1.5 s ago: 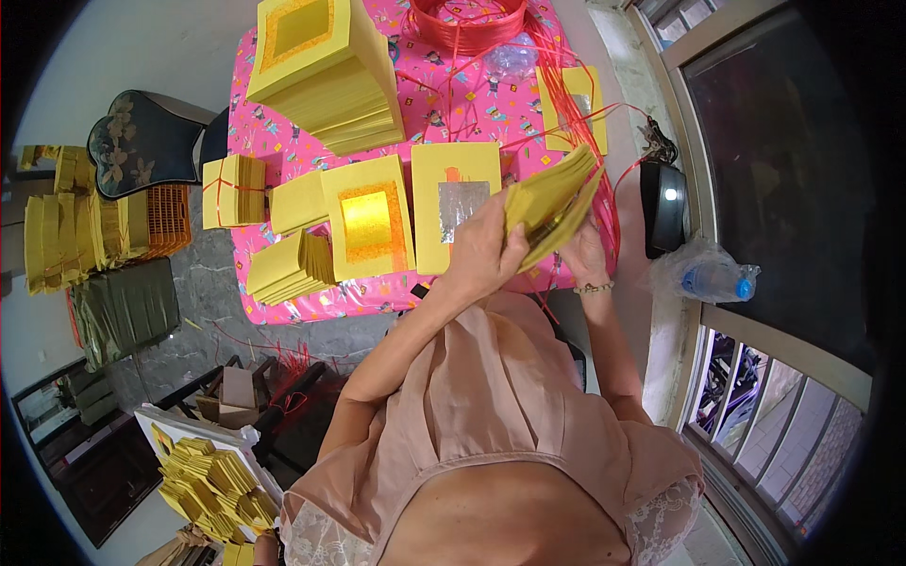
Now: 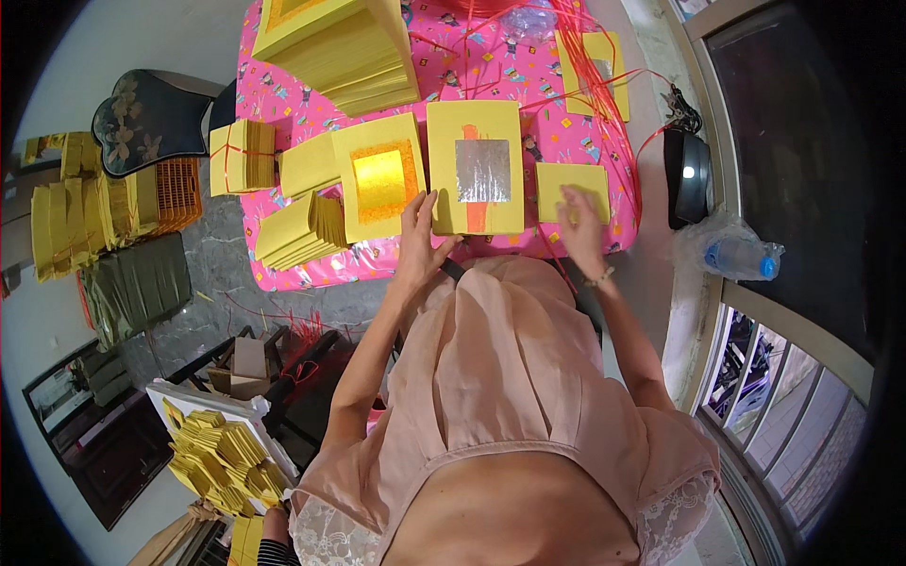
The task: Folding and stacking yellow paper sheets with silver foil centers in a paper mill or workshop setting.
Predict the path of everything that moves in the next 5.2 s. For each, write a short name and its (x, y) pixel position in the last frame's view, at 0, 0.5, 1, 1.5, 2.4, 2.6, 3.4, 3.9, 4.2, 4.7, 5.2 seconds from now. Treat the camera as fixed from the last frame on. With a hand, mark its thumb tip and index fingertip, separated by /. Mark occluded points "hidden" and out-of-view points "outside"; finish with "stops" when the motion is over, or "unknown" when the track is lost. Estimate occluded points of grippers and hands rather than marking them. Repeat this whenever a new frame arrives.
yellow paper sheet with silver foil: (476, 168) (476, 168) (475, 171) (474, 167) (473, 163) (474, 156) (475, 130) stops
left hand: (457, 238)/(436, 193) (458, 232)/(438, 192) (461, 234)/(459, 207) (463, 228)/(462, 205) (471, 225)/(463, 201) (470, 216)/(461, 189) (498, 184)/(491, 141) (496, 182)/(492, 139) (497, 183)/(491, 140) (498, 192)/(485, 151) (497, 200)/(484, 152)
right hand: (559, 206)/(563, 189) (524, 228)/(533, 196) (516, 230)/(515, 210) (515, 212)/(519, 211) (514, 205)/(522, 206) (517, 192)/(524, 193) (499, 95)/(508, 93) (475, 108)/(472, 102) (474, 110)/(471, 102) (473, 111)/(471, 103) (497, 189)/(493, 157)

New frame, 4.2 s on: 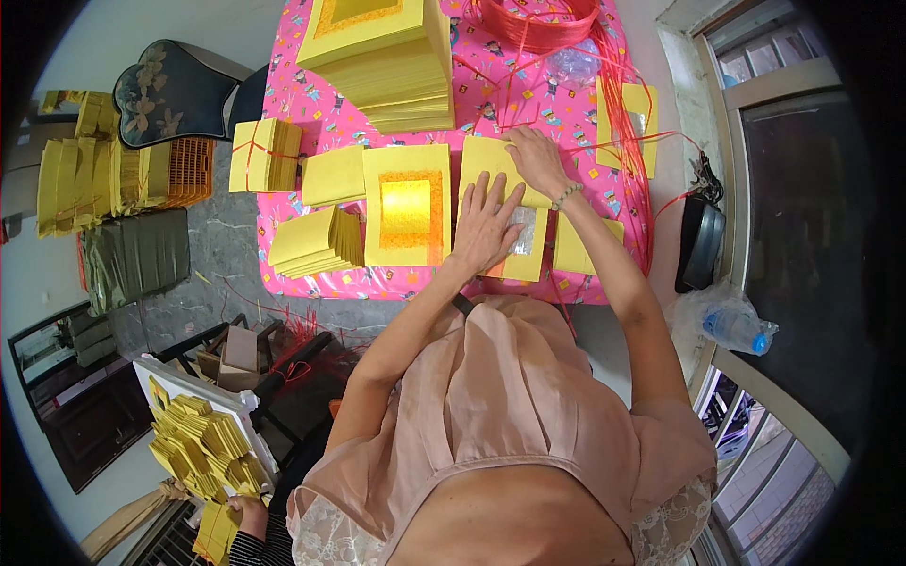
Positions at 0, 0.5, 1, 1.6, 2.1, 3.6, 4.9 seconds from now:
yellow paper sheet with silver foil: (505, 173) (506, 173) (506, 173) (508, 174) (503, 170) (583, 240) (595, 241)
yellow paper sheet with silver foil: (522, 238) (522, 238) (522, 238) (522, 238) (522, 238) (522, 238) (504, 233)
left hand: (521, 227)/(523, 185) (520, 235)/(515, 193) (518, 243)/(514, 194) (500, 243)/(498, 190) (487, 214)/(486, 179) (476, 253)/(482, 235) (472, 273)/(481, 244)
right hand: (509, 149)/(507, 139) (509, 149)/(507, 140) (519, 233)/(521, 201) (512, 251)/(520, 203) (521, 213)/(522, 183) (609, 251)/(612, 239) (538, 281)/(538, 262)

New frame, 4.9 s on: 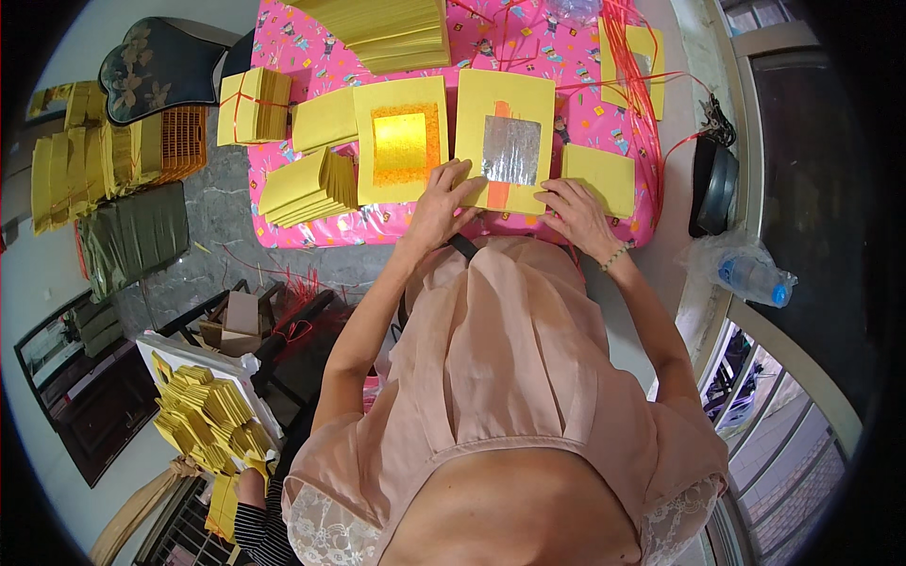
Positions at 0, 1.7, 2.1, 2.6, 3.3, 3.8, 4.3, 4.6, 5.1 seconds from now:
yellow paper sheet with silver foil: (504, 143) (504, 141) (504, 140) (505, 137) (526, 109) (519, 146) (536, 138) (521, 140) (553, 160)
left hand: (473, 210)/(482, 179) (475, 199)/(477, 190) (474, 200)/(476, 190) (475, 200)/(477, 191) (472, 177)/(484, 150) (463, 163)/(461, 156) (463, 170)/(465, 163) (460, 170)/(465, 163) (511, 178)/(512, 157)
right hand: (543, 218)/(543, 198) (538, 210)/(546, 196) (538, 208)/(546, 198) (537, 212)/(537, 192) (592, 97)/(581, 79) (602, 83)/(553, 91) (615, 95)/(563, 108) (599, 94)/(565, 96) (589, 87)/(531, 97)

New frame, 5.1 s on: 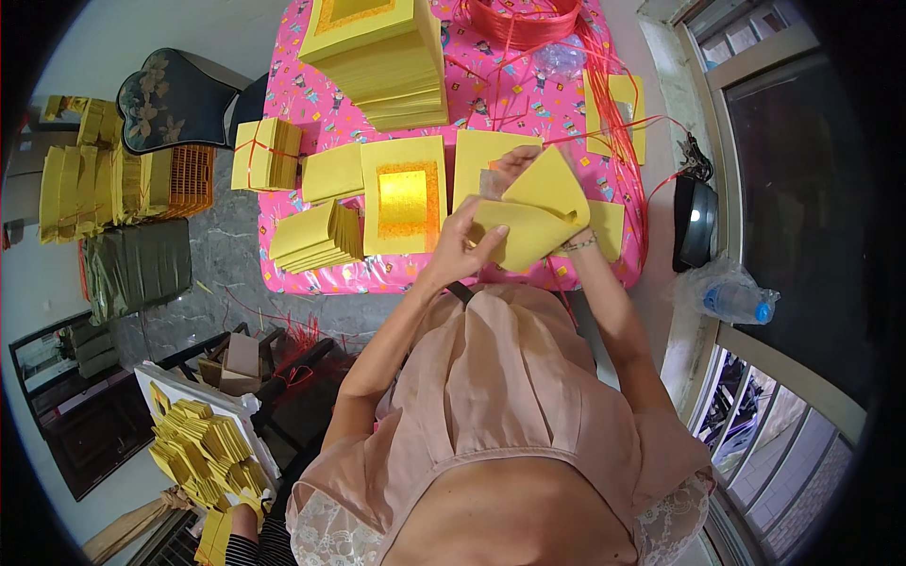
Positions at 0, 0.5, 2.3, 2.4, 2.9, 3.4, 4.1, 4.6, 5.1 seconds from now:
yellow paper sheet with silver foil: (535, 214) (525, 229) (527, 213) (528, 213) (520, 230) (517, 241) (516, 232) (584, 234) (586, 230)
left hand: (504, 230)/(504, 210) (516, 230)/(517, 207) (506, 210)/(504, 184) (505, 210)/(504, 186) (499, 215)/(499, 198) (498, 219)/(496, 203) (486, 214)/(486, 197) (561, 228)/(558, 205) (558, 214)/(567, 192)
right hand: (572, 141)/(520, 155) (544, 171)/(508, 179) (536, 218)/(543, 186) (537, 217)/(542, 186) (552, 198)/(541, 192) (540, 241)/(532, 239) (527, 280)/(523, 280) (611, 243)/(608, 237) (603, 241)/(605, 242)

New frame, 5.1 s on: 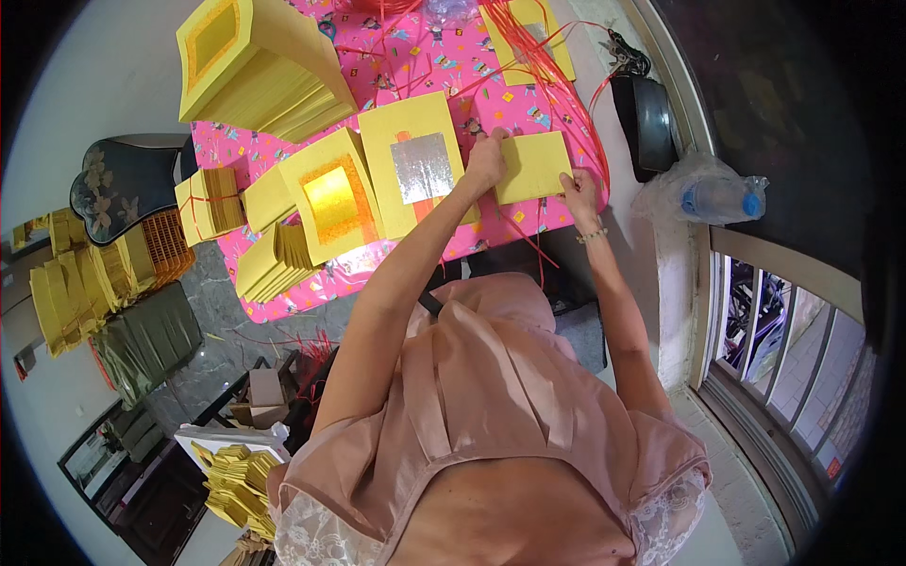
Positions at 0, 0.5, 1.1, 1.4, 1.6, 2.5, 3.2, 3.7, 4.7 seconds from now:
yellow paper sheet with silver foil: (416, 164) (416, 164) (416, 164) (416, 164) (416, 164) (406, 170) (406, 170) (406, 169) (400, 129)
left hand: (500, 160)/(503, 134) (501, 164)/(499, 137) (414, 221)/(408, 196) (417, 239)/(400, 210) (416, 239)/(406, 213) (416, 235)/(409, 215) (416, 232)/(409, 214) (419, 234)/(409, 215) (445, 180)/(427, 138)
right hand: (559, 173)/(563, 173) (526, 185)/(545, 154) (519, 186)/(528, 159) (475, 226)/(467, 203) (474, 224)/(465, 205) (468, 202)/(472, 201) (469, 200)/(473, 201) (469, 199)/(472, 200) (443, 93)/(450, 94)

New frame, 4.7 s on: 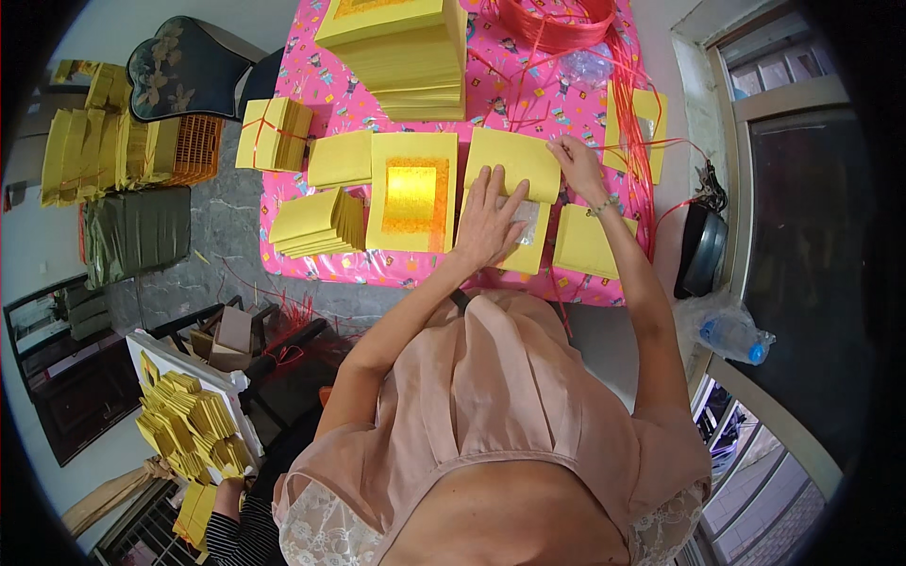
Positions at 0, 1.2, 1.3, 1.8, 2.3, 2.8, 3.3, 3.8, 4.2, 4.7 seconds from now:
yellow paper sheet with silver foil: (514, 166) (512, 168) (511, 166) (513, 164) (512, 166) (513, 166) (512, 161) (571, 195) (590, 238) (588, 238)
left hand: (522, 225)/(527, 182) (526, 221)/(526, 180) (526, 223)/(526, 181) (522, 230)/(522, 181) (517, 229)/(514, 182) (502, 225)/(494, 177) (473, 165)/(454, 147) (545, 209)/(532, 180) (572, 249)/(560, 222) (569, 255)/(561, 219)
right hand: (551, 145)/(554, 148) (514, 144)/(515, 135) (514, 147)/(513, 135) (522, 230)/(523, 192) (509, 249)/(521, 197) (513, 241)/(518, 196) (528, 201)/(526, 180) (598, 213)/(611, 195) (609, 252)/(623, 242) (604, 251)/(623, 241)

